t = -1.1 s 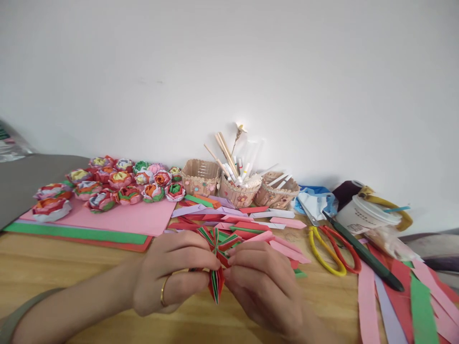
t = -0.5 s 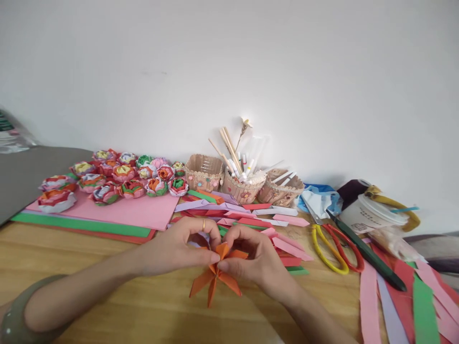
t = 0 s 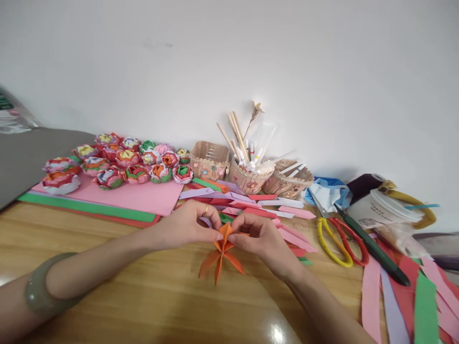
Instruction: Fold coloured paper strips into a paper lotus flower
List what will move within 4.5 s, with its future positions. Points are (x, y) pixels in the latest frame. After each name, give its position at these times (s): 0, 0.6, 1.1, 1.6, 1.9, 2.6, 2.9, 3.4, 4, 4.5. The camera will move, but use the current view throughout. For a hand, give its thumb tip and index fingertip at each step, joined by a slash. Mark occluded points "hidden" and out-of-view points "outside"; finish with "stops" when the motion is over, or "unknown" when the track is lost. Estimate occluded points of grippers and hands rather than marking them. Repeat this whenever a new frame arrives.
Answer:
orange, red and green paper lotus: (222, 250) (213, 251) (215, 247) (219, 246) (224, 245) (223, 229) (221, 225) (218, 222) (216, 222) (221, 228)
left hand: (223, 238)/(219, 235) (215, 239)/(216, 233) (213, 234)/(212, 236) (217, 233)/(216, 237) (224, 233)/(228, 222) (216, 223)/(220, 230) (210, 219)/(214, 227) (204, 219)/(212, 222) (204, 227)/(209, 231) (212, 244)/(216, 249)
right hand: (226, 238)/(231, 236) (221, 239)/(226, 239) (225, 234)/(224, 240) (230, 232)/(221, 235) (234, 234)/(221, 236) (230, 232)/(225, 238) (231, 230)/(229, 233) (232, 231)/(230, 232) (229, 235)/(225, 228) (225, 238)/(220, 231)

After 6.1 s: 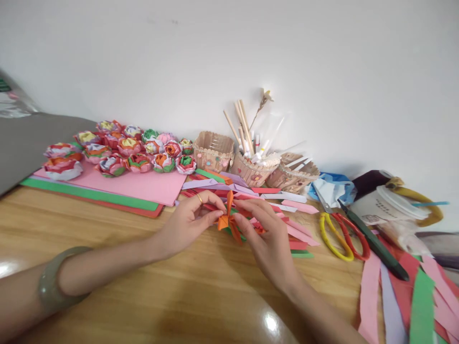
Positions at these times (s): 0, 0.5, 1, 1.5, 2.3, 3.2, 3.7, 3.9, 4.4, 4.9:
orange, red and green paper lotus: (229, 219) (227, 224) (228, 225) (227, 226) (228, 226) (228, 234) (224, 231) (223, 230) (225, 237) (219, 244)
left hand: (223, 211)/(224, 211) (220, 218)/(225, 214) (224, 224)/(226, 225) (224, 223)/(226, 225) (222, 224)/(226, 224) (226, 233)/(227, 238) (230, 231)/(225, 222) (231, 232)/(223, 226) (231, 233)/(218, 227) (227, 227)/(222, 225)
right hand: (237, 214)/(231, 203) (231, 220)/(232, 225) (234, 227)/(233, 225) (235, 228)/(234, 231) (236, 228)/(233, 233) (233, 228)/(236, 233) (234, 228)/(235, 233) (235, 228)/(235, 233) (231, 226)/(236, 233) (228, 226)/(233, 232)

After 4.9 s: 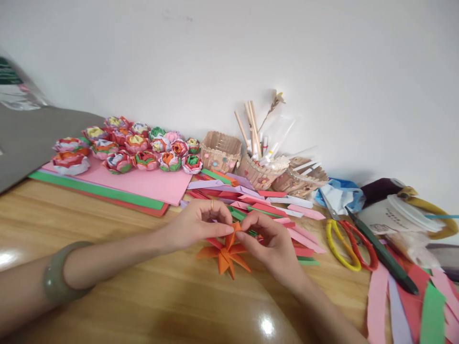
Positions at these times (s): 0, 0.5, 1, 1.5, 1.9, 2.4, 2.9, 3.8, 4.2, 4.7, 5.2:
orange, red and green paper lotus: (227, 248) (229, 237) (230, 238) (229, 236) (231, 236) (234, 220) (231, 218) (233, 211) (235, 224) (234, 220) (230, 230)
left hand: (234, 231)/(229, 229) (226, 224)/(228, 229) (232, 231)/(227, 228) (227, 224)/(223, 228) (226, 230)/(226, 230) (228, 211)/(232, 214) (223, 205)/(227, 211) (218, 199)/(219, 202) (224, 207)/(226, 211) (224, 208)/(223, 208) (235, 225)/(232, 221)
right hand: (236, 230)/(241, 237) (241, 227)/(238, 231) (243, 227)/(239, 232) (238, 227)/(234, 230) (243, 230)/(239, 238) (244, 221)/(241, 234) (235, 223)/(243, 238) (255, 224)/(251, 232) (248, 225)/(238, 218) (258, 218)/(255, 208) (239, 226)/(233, 220)

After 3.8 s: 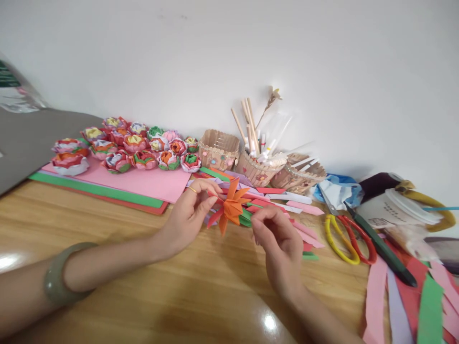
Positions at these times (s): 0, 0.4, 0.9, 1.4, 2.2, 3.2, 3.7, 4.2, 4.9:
orange, red and green paper lotus: (232, 206) (234, 219) (232, 216) (228, 225) (229, 230) (226, 237) stops
left hand: (217, 196)/(217, 198) (222, 203)/(224, 207) (222, 204)/(221, 204) (234, 221)/(231, 216) (236, 223)/(225, 225) (234, 223)/(228, 218) (233, 225)/(228, 221) (225, 222)/(226, 222) (226, 227)/(225, 226)
right hand: (253, 219)/(250, 227) (246, 220)/(236, 214) (256, 213)/(253, 204) (237, 222)/(232, 216) (238, 225)/(237, 233) (229, 226)/(239, 226) (230, 226)/(233, 228) (235, 225)/(233, 231) (233, 232)/(229, 233)

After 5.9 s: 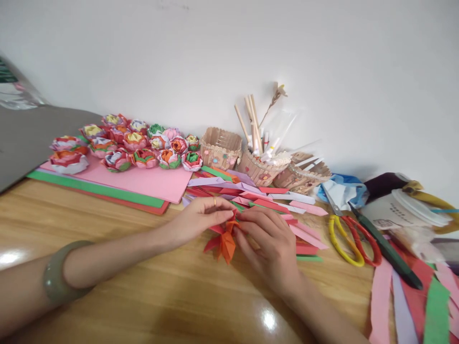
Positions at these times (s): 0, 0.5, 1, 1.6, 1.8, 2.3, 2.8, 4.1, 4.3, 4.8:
orange, red and green paper lotus: (227, 237) (231, 220) (229, 217) (226, 218) (227, 218) (231, 220) (237, 223) (230, 230) stops
left hand: (232, 212)/(235, 210) (230, 211)/(230, 217) (223, 205)/(222, 208) (219, 199)/(217, 203) (217, 199)/(216, 202) (228, 197)/(223, 202) (222, 226)/(233, 208) (234, 223)/(236, 215) (234, 223)/(231, 224) (234, 223)/(232, 221)
right hand: (239, 226)/(234, 229) (233, 221)/(237, 241) (227, 228)/(230, 242) (224, 230)/(231, 245) (224, 230)/(235, 247) (246, 210)/(243, 204) (246, 212)/(256, 213) (241, 222)/(237, 217) (244, 225)/(238, 222) (240, 227)/(239, 224)

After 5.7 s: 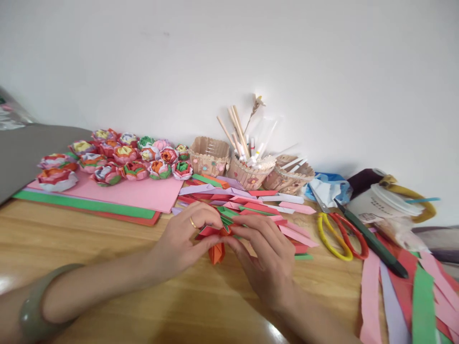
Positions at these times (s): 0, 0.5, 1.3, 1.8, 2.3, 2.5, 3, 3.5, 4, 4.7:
orange, red and green paper lotus: (220, 238) (219, 244) (217, 252) (215, 248) (216, 246) (217, 248) (217, 244) (222, 234) (221, 225) (216, 222)
left hand: (224, 232)/(223, 232) (224, 242)/(218, 245) (223, 238)/(218, 231) (215, 228)/(217, 233) (219, 231)/(218, 228) (221, 233)/(218, 233) (213, 231)/(215, 233) (220, 216)/(221, 217) (215, 214)/(219, 221) (210, 207)/(210, 212)
right hand: (227, 235)/(226, 234) (220, 247)/(230, 247) (222, 236)/(226, 240) (229, 233)/(225, 240) (227, 231)/(222, 235) (229, 231)/(223, 235) (231, 235)/(225, 242) (239, 225)/(231, 221) (224, 221)/(231, 236) (213, 234)/(228, 246)

